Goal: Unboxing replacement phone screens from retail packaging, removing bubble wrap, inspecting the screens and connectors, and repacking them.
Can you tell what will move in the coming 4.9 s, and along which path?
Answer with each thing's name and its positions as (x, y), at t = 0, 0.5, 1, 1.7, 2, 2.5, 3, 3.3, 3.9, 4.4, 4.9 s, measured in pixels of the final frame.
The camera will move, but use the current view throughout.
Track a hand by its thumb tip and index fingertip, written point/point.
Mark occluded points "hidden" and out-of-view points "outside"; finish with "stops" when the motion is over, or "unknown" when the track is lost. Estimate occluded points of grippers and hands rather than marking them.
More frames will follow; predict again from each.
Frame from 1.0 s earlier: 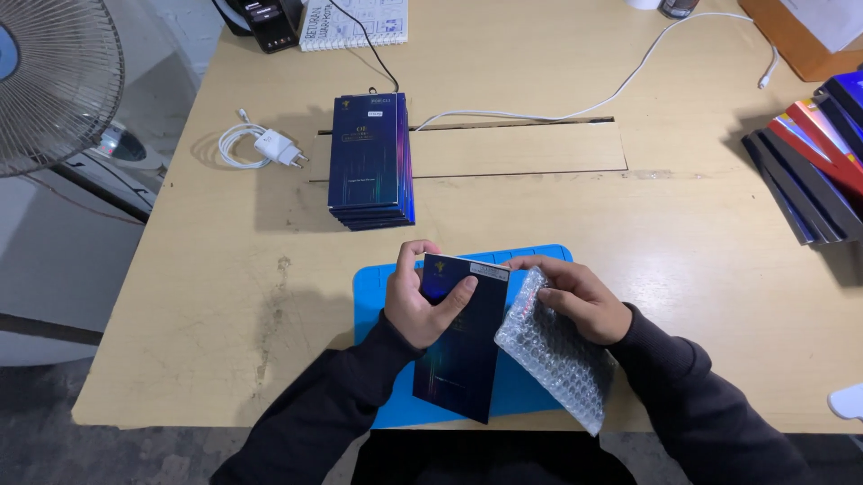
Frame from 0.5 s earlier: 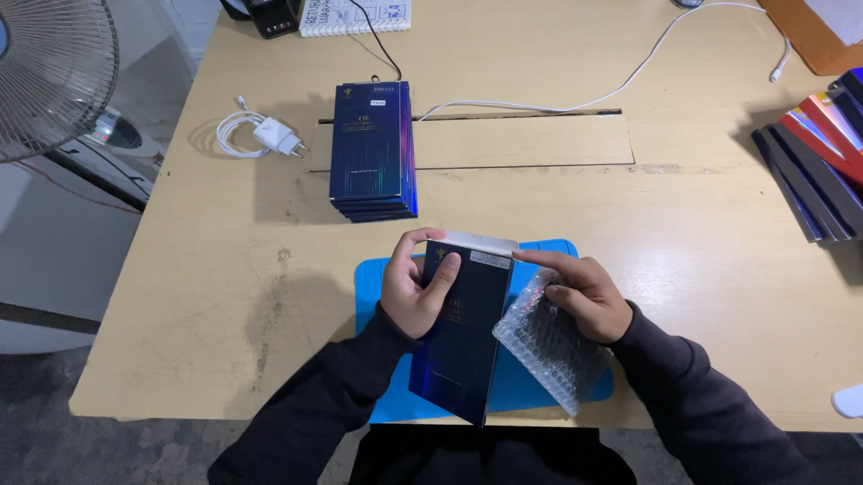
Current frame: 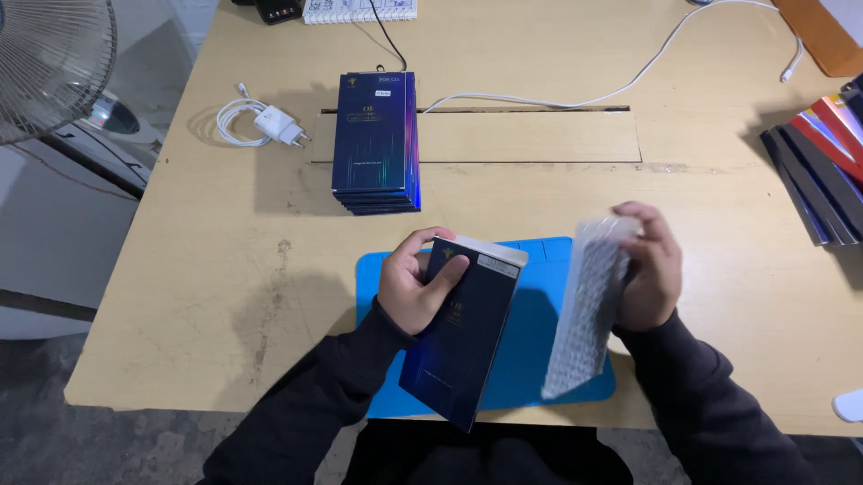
dark blue phone screen box: (458, 333) (465, 349) (463, 347) (466, 340) (463, 341) (468, 338) (467, 351) (472, 350) (476, 343) (472, 327) (499, 321)
bubble-wrapped phone screen: (588, 307) (567, 222) (512, 279) (474, 326) (470, 331) hidden hidden hidden hidden hidden hidden
left hand: (462, 260)/(455, 242) (491, 290)/(484, 261) (472, 278)/(482, 258) (471, 273)/(468, 254) (471, 272)/(467, 254) (473, 271)/(471, 256) (487, 284)/(486, 273) (484, 280)/(483, 268) (476, 274)/(476, 263) (437, 252)/(449, 247) (460, 265)/(459, 247)
right hand: (635, 242)/(624, 209) (639, 207)/(650, 200) (572, 237)/(572, 224) (533, 278)/(529, 262) (528, 282)/(520, 278) (522, 310)/(520, 277) (514, 325)/(527, 302) (512, 312)/(522, 288) (513, 310)/(519, 285) (523, 286)/(539, 266) (537, 276)/(541, 243)

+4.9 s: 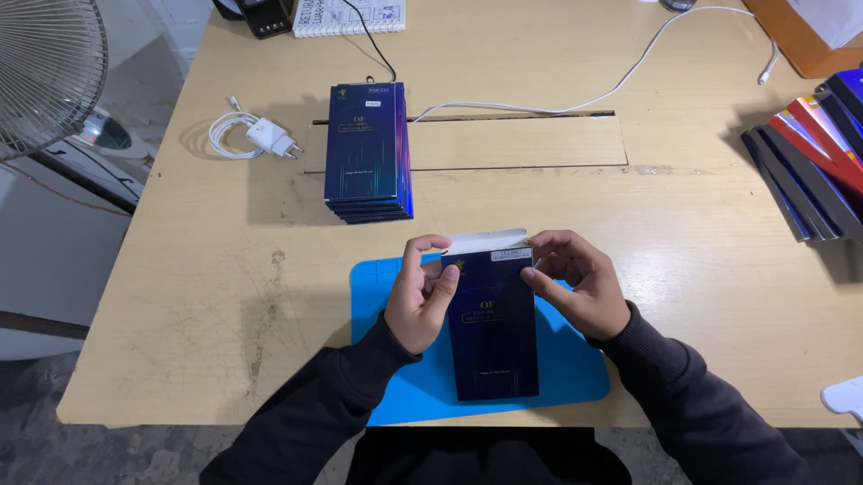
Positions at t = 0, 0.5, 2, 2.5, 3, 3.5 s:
dark blue phone screen box: (491, 323) (494, 328) (493, 361) (490, 349) (483, 347) (479, 275)
left hand: (451, 268)/(449, 251) (456, 273)/(463, 255) (463, 275)/(462, 289) (476, 288)/(465, 269) (463, 277)/(457, 267) (407, 236)/(400, 243)
right hand: (527, 277)/(530, 245) (547, 260)/(543, 240) (513, 278)/(515, 281) (512, 274)/(525, 271) (517, 276)/(516, 268) (511, 298)/(508, 238)

